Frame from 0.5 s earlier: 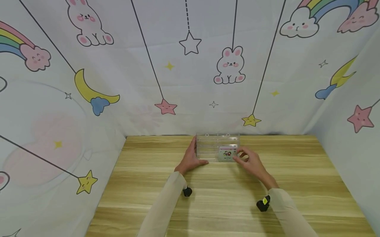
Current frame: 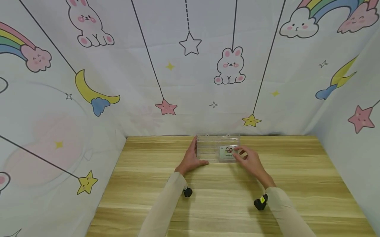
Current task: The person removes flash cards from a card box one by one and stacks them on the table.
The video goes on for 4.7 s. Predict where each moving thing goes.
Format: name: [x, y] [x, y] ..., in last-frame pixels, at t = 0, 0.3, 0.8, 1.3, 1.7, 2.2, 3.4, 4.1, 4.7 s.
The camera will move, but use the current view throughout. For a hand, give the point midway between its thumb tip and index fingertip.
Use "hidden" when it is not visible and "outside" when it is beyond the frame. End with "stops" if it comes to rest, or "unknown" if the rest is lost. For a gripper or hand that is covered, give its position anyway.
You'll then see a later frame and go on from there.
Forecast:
pale green wife flash card: [228, 153] [230, 153] [235, 158] [238, 173] [238, 179] stops
right hand: [229, 152] [230, 150] [234, 153] [237, 167] [236, 174] [235, 176] [231, 153] stops

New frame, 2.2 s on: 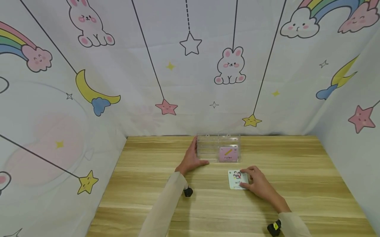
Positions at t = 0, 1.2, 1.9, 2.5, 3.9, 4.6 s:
pink ruler flash card: [229, 154] [228, 155] [228, 155] [228, 156] [235, 162] [238, 178]
right hand: [236, 176] [231, 153] [232, 153] [231, 156] [234, 158] [236, 171]

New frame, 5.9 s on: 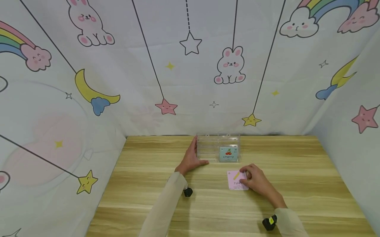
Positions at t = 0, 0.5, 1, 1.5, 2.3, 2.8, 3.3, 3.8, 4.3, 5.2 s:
teal cherry flash card: [229, 154] [229, 154] [229, 154] [229, 154] [228, 155] [228, 155] [231, 152] [235, 160] [237, 176] [237, 181]
right hand: [236, 175] [236, 176] [235, 160] [232, 153] [233, 154] [229, 156] [231, 149] [233, 155] [236, 170] [235, 176]

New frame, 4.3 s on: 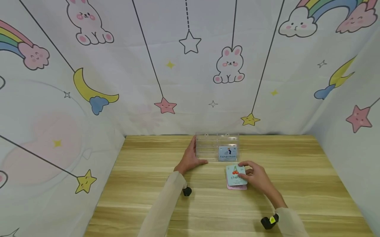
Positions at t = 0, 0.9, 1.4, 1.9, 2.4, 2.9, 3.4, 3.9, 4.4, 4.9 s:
right hand: [234, 169] [233, 175] [233, 175] [233, 175] [233, 168] [231, 153] [231, 151] stops

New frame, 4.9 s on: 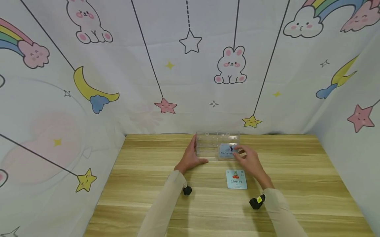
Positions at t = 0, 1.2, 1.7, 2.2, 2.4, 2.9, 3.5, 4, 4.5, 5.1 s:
blue fisherman flash card: [228, 151] [235, 168] [236, 178] [236, 178] [236, 178] [236, 180] stops
right hand: [229, 151] [234, 162] [235, 171] [235, 172] [235, 172] [235, 174] [235, 158] [231, 152] stops

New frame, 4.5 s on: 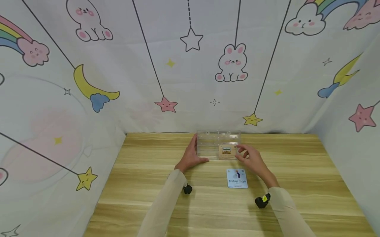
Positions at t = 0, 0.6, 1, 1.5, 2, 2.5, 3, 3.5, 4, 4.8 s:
orange picture flash card: [228, 151] [227, 151] [228, 153] [231, 151] [236, 157] [237, 172] [236, 178] stops
right hand: [231, 151] [232, 151] [228, 154] [230, 149] [235, 154] [236, 167] [235, 173] [235, 173] [235, 174] [233, 153]

